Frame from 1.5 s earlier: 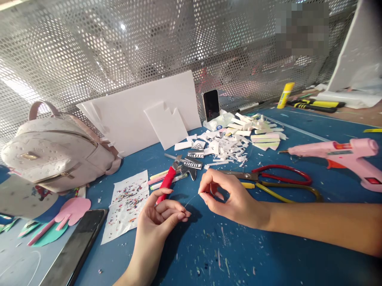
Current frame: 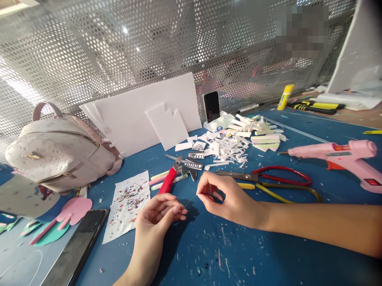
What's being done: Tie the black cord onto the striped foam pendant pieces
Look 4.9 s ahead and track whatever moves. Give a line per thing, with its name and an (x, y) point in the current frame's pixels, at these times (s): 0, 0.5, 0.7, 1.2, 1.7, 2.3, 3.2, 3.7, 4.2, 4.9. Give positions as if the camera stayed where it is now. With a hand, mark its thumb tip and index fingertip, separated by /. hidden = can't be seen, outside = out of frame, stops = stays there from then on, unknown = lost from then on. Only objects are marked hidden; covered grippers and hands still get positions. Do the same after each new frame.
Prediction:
thin clear thread: (191, 199) (192, 198) (192, 199) (192, 200) (189, 197) (189, 199) (189, 204) (192, 216) (197, 224) (193, 220)
left hand: (183, 204)/(176, 199) (187, 208)/(177, 199) (187, 208)/(178, 200) (187, 208)/(177, 199) (182, 204)/(179, 204) (184, 206)/(180, 203) (183, 205)/(178, 204) (191, 215)/(188, 220) (197, 220)/(192, 228) (196, 222)/(195, 230)
right hand: (202, 197)/(204, 199) (204, 194)/(206, 196) (204, 195)/(206, 197) (203, 197)/(205, 198) (202, 198)/(204, 199) (202, 201)/(204, 202) (200, 202)/(201, 204) (199, 217)/(195, 217) (201, 222)/(199, 226) (197, 217)/(196, 220)

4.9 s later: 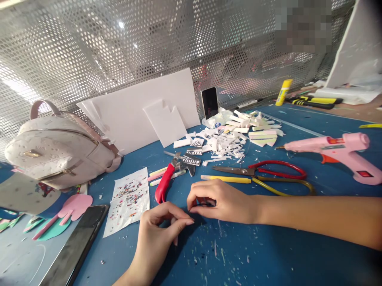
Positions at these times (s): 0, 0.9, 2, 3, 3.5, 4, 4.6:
thin clear thread: (190, 213) (194, 194) (187, 200) stops
left hand: (193, 215)/(191, 222) (215, 247)/(217, 255) (178, 200)/(164, 188) (176, 200)/(165, 187) (176, 200)/(169, 189) (176, 200)/(178, 203) (178, 202)/(179, 202)
right hand: (193, 210)/(193, 212) (193, 190)/(196, 193) (201, 204)/(205, 203) (201, 205)/(205, 205) (200, 205)/(203, 206) (199, 206)/(200, 206) (201, 211)/(202, 211)

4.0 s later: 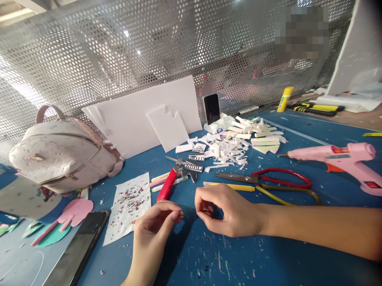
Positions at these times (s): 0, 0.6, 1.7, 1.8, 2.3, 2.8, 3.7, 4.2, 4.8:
thin clear thread: (190, 211) (190, 211) (190, 217) (190, 216) (193, 219) (190, 215) (195, 208) (194, 210) (194, 205)
left hand: (179, 209)/(181, 211) (181, 210)/(182, 210) (178, 208)/(180, 211) (179, 209)/(180, 212) (186, 217)/(189, 220) (182, 212)/(182, 210) (189, 229)/(195, 236) (194, 232)/(201, 238) (213, 268)/(212, 272)
right hand: (202, 216)/(204, 216) (204, 220)/(206, 220) (204, 222)/(204, 221) (203, 220)/(204, 219) (203, 223)/(203, 223) (201, 220)/(202, 221) (195, 203)/(195, 207) (193, 205)/(195, 209) (194, 202)/(196, 205)

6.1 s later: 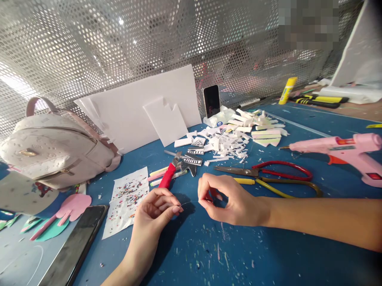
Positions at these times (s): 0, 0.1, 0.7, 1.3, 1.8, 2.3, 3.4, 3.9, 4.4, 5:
thin clear thread: (189, 202) (189, 202) (187, 201) (188, 204) (192, 217) (193, 220) (192, 201) (196, 196) (192, 205) (192, 204)
left hand: (182, 202)/(172, 196) (181, 201)/(172, 196) (180, 201)/(170, 196) (180, 201)/(171, 196) (191, 215)/(185, 208) (193, 217)/(185, 204) (202, 232)/(201, 223) (196, 222)/(194, 228) (185, 208)/(181, 205) (187, 212)/(184, 216)
right hand: (203, 204)/(209, 204) (203, 204)/(210, 204) (201, 202)/(206, 203) (200, 205)/(204, 206) (198, 216)/(195, 217) (197, 218)/(195, 219) (195, 200)/(196, 204) (197, 193)/(200, 195) (200, 201)/(204, 201) (200, 200)/(204, 201)

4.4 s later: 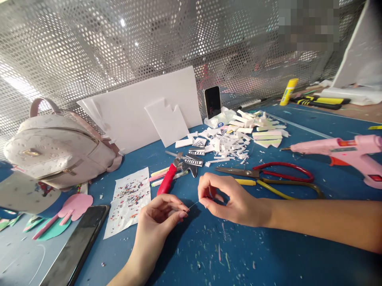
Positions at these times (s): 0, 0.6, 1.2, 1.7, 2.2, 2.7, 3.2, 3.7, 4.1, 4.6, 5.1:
thin clear thread: (193, 205) (193, 205) (192, 204) (191, 205) (191, 209) (190, 210) (194, 220) (196, 225) (195, 222) (194, 205) (194, 204)
left hand: (186, 209)/(182, 205) (188, 213)/(185, 216) (188, 211)/(184, 212) (187, 211)/(184, 213) (186, 211)/(187, 214) (183, 208)/(186, 213) (192, 217)/(191, 219) (199, 223)/(187, 211) (199, 224)/(190, 216) (215, 280)/(212, 271) (203, 239)/(200, 246)
right hand: (201, 201)/(205, 201) (201, 201)/(205, 201) (201, 200)/(205, 201) (201, 200)/(204, 202) (200, 208)/(203, 209) (199, 211)/(201, 212) (200, 219)/(200, 220) (197, 225)/(194, 226) (197, 219)/(197, 222) (196, 201)/(198, 206) (195, 200)/(198, 204)

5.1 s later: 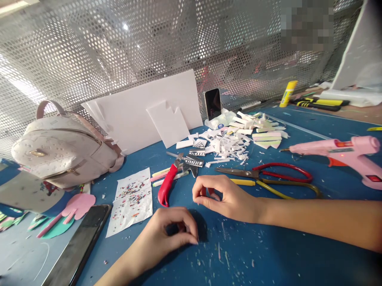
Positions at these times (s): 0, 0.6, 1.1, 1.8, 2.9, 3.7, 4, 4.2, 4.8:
left hand: (203, 237)/(200, 244) (188, 210)/(183, 199) (186, 210)/(183, 197) (184, 206)/(179, 191) (183, 205)/(177, 191) stops

